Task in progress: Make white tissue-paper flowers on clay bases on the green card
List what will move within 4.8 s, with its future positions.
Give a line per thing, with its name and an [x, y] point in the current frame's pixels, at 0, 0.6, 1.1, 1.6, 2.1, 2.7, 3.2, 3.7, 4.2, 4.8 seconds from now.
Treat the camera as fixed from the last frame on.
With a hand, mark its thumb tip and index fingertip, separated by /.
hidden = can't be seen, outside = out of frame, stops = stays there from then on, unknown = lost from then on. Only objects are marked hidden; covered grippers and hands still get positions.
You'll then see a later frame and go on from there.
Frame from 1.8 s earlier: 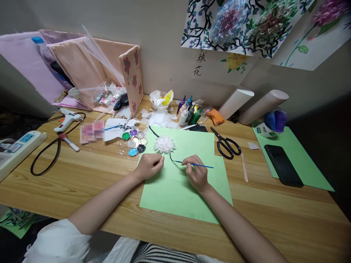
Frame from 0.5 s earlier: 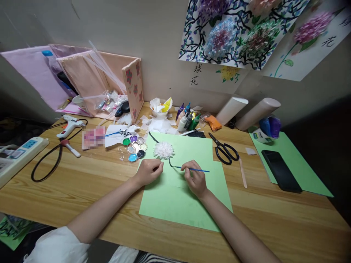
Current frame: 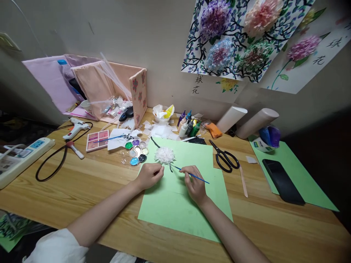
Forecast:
blue paintbrush: [191, 175] [189, 173] [191, 174] [191, 175] [190, 173] [193, 175] [199, 167] [156, 158] [151, 155] [182, 152]
left hand: [163, 168]/[155, 177] [163, 168]/[156, 177] [163, 168]/[156, 177] [163, 168]/[156, 177] [163, 168]/[156, 177] [163, 167]/[155, 176] [138, 147]/[134, 158] [118, 142]/[117, 149] [119, 143]/[117, 149] [137, 149]/[135, 159]
right hand: [186, 173]/[181, 174] [184, 172]/[179, 173] [186, 174]/[181, 178] [188, 174]/[183, 178] [185, 173]/[180, 172] [189, 174]/[184, 177] [195, 167]/[189, 167] [155, 159]/[152, 161] [148, 156]/[145, 158] [180, 153]/[175, 152]

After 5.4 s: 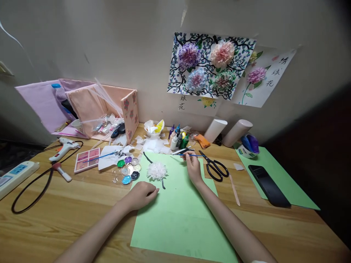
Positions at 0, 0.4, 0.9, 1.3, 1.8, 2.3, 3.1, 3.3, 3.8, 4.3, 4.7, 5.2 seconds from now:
right hand: [188, 154]/[185, 155] [187, 159]/[184, 160] [188, 158]/[184, 160] [189, 159]/[185, 160] stops

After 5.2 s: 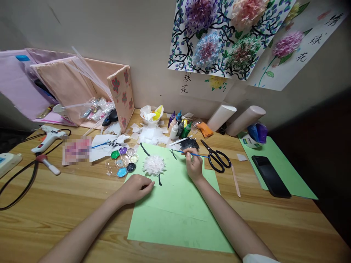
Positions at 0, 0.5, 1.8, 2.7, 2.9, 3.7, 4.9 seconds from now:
left hand: [153, 184]/[142, 190] [154, 183]/[142, 189] [153, 183]/[143, 192] [156, 199]/[150, 214] outside outside [191, 207]/[184, 206]

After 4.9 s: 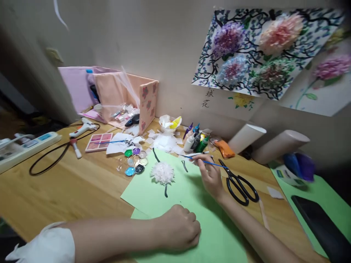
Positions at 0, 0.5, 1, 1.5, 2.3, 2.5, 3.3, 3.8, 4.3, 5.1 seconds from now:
blue paintbrush: [203, 161] [205, 168] [204, 167] [207, 169] [205, 170] [205, 170] [209, 171] [210, 172] [211, 172] [156, 163]
left hand: [198, 234]/[189, 230] [195, 234]/[188, 230] [195, 235]/[188, 231] [196, 235]/[188, 230] [196, 235]/[188, 231] [195, 235]/[188, 230] [196, 235]/[188, 231] [196, 235]/[189, 231] [196, 235]/[188, 231] [198, 242]/[188, 238]
right hand: [198, 160]/[192, 161] [202, 167]/[195, 165] [204, 166]/[197, 165] [203, 168]/[197, 167] [201, 168]/[194, 167] [202, 169]/[195, 168] [206, 170]/[200, 172] [207, 170]/[201, 172] [206, 170]/[201, 173] [152, 165]/[148, 166]

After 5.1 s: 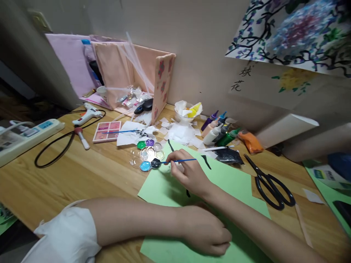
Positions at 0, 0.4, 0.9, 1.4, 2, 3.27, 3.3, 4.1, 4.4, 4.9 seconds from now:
blue paintbrush: [179, 161] [186, 159] [238, 176] [239, 176] [251, 183] [257, 185] [257, 184] [252, 181] [257, 184] [251, 181]
left hand: [229, 251]/[215, 243] [228, 250]/[215, 243] [225, 244]/[215, 237] stops
right hand: [174, 163]/[168, 164] [184, 159]/[177, 161] [229, 172]/[223, 170] [229, 172]/[224, 172] [238, 178]/[234, 181] [244, 179]/[238, 182] [244, 178]/[236, 181] [239, 175]/[232, 180] [245, 177]/[235, 180] [239, 175]/[232, 179]

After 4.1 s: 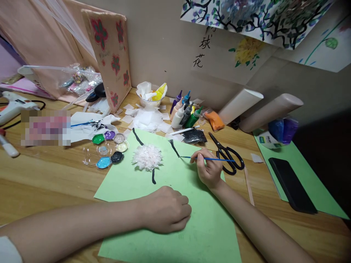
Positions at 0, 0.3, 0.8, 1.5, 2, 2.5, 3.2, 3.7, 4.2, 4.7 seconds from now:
blue paintbrush: [208, 159] [211, 161] [207, 159] [211, 161] [212, 160] [213, 162] [222, 157] [214, 160] [214, 163] [219, 167]
left hand: [187, 218]/[179, 216] [187, 218]/[179, 216] [187, 219]/[180, 216] [187, 218]/[179, 216] [187, 218]/[179, 216] [188, 218]/[180, 216] [186, 247]/[184, 221] [189, 219]/[186, 211] [188, 216]/[189, 211] [188, 218]/[187, 212]
right hand: [198, 155]/[192, 161] [202, 157]/[194, 161] [198, 155]/[192, 160] [202, 157]/[196, 164] [204, 156]/[196, 162] [203, 157]/[197, 164] [213, 151]/[203, 151] [208, 156]/[200, 159] [206, 160]/[198, 164] [211, 163]/[200, 165]

